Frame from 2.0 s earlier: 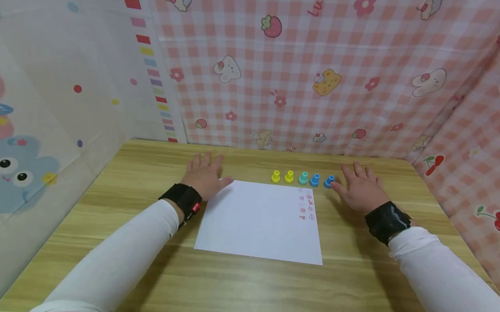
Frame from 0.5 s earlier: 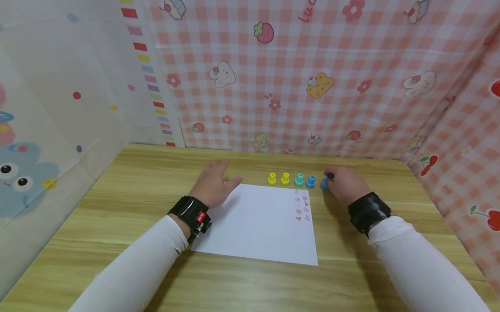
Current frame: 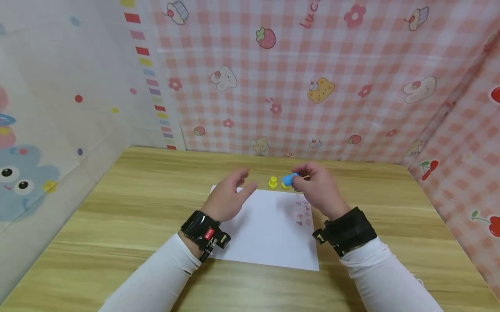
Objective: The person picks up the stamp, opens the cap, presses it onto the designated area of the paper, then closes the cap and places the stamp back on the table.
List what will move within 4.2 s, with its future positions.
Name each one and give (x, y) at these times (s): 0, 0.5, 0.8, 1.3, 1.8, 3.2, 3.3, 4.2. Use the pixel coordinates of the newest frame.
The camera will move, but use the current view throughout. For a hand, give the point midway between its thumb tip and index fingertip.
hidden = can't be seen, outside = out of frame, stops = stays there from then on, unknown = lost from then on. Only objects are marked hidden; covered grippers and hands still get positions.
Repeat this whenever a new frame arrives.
small blue stamp: (291, 179) (273, 190) (272, 191) (270, 195) (269, 195) (270, 196) (270, 195) (288, 186)
blue stamp cap: (285, 181) (267, 192) (265, 193) (264, 196) (263, 197) (263, 196) (261, 195) (258, 194)
left hand: (252, 174) (269, 190) (268, 193) (266, 196) (264, 197) (264, 197) (264, 197) (260, 194)
right hand: (289, 175) (272, 185) (268, 189) (265, 194) (265, 194) (266, 194) (266, 193) (286, 184)

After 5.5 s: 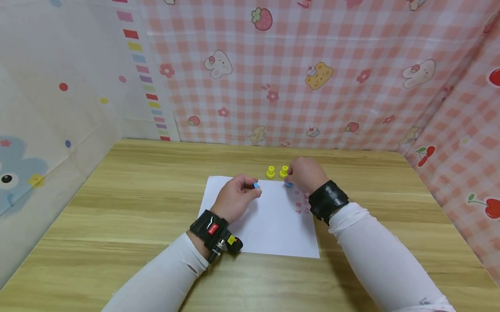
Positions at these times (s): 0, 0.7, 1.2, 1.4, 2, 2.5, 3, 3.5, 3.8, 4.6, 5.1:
small blue stamp: (289, 183) (289, 183) (289, 184) (289, 184) (289, 185) (288, 185) (288, 185) (288, 184) (290, 182) (277, 187) (272, 190)
right hand: (284, 179) (284, 181) (284, 181) (284, 180) (284, 181) (284, 181) (284, 180) (283, 180) (288, 177) (276, 184) (271, 187)

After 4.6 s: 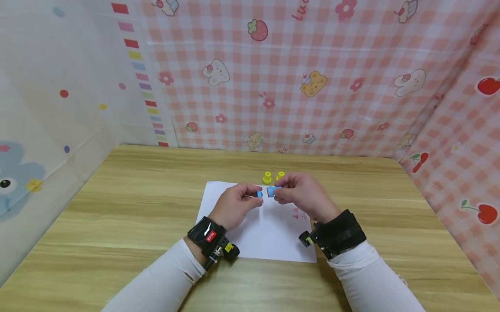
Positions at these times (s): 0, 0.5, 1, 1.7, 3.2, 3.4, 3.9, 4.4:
small blue stamp: (273, 192) (268, 195) (267, 196) (265, 194) (321, 176) (330, 177) (332, 182) (329, 183)
blue stamp cap: (259, 194) (260, 194) (261, 195) (260, 194) (317, 178) (327, 180) (330, 185) (328, 186)
left hand: (261, 193) (262, 194) (263, 195) (262, 194) (256, 190) (252, 192) (243, 192) (242, 192)
right hand: (272, 189) (267, 192) (266, 193) (263, 193) (314, 173) (323, 175) stops

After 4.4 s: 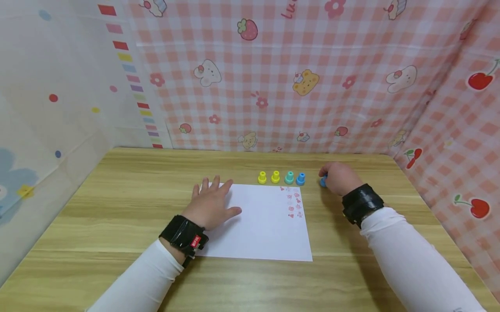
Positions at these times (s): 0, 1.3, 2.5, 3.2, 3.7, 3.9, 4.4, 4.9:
small blue stamp: (301, 178) (301, 178) (294, 169) (266, 187) (261, 192) (259, 193) (254, 196) (252, 198)
blue stamp cap: (300, 183) (300, 183) (290, 172) (261, 189) (255, 194) (253, 195) (248, 198) (245, 200)
right hand: (319, 177) (299, 174) (289, 170) (264, 187) (258, 192) (255, 193) (252, 196) (249, 198)

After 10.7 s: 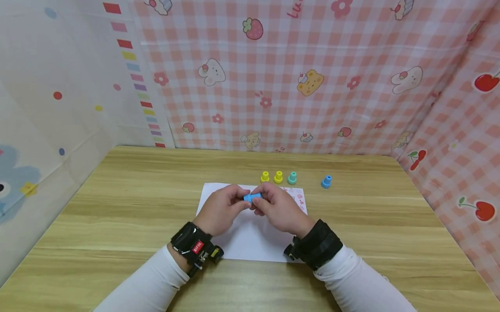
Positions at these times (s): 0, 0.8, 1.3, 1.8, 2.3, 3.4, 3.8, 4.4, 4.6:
small blue stamp: (254, 198) (254, 198) (255, 198) (255, 198) (272, 179) (285, 189) (285, 192) stops
right hand: (251, 197) (251, 196) (251, 196) (252, 195) (269, 179) (281, 186) stops

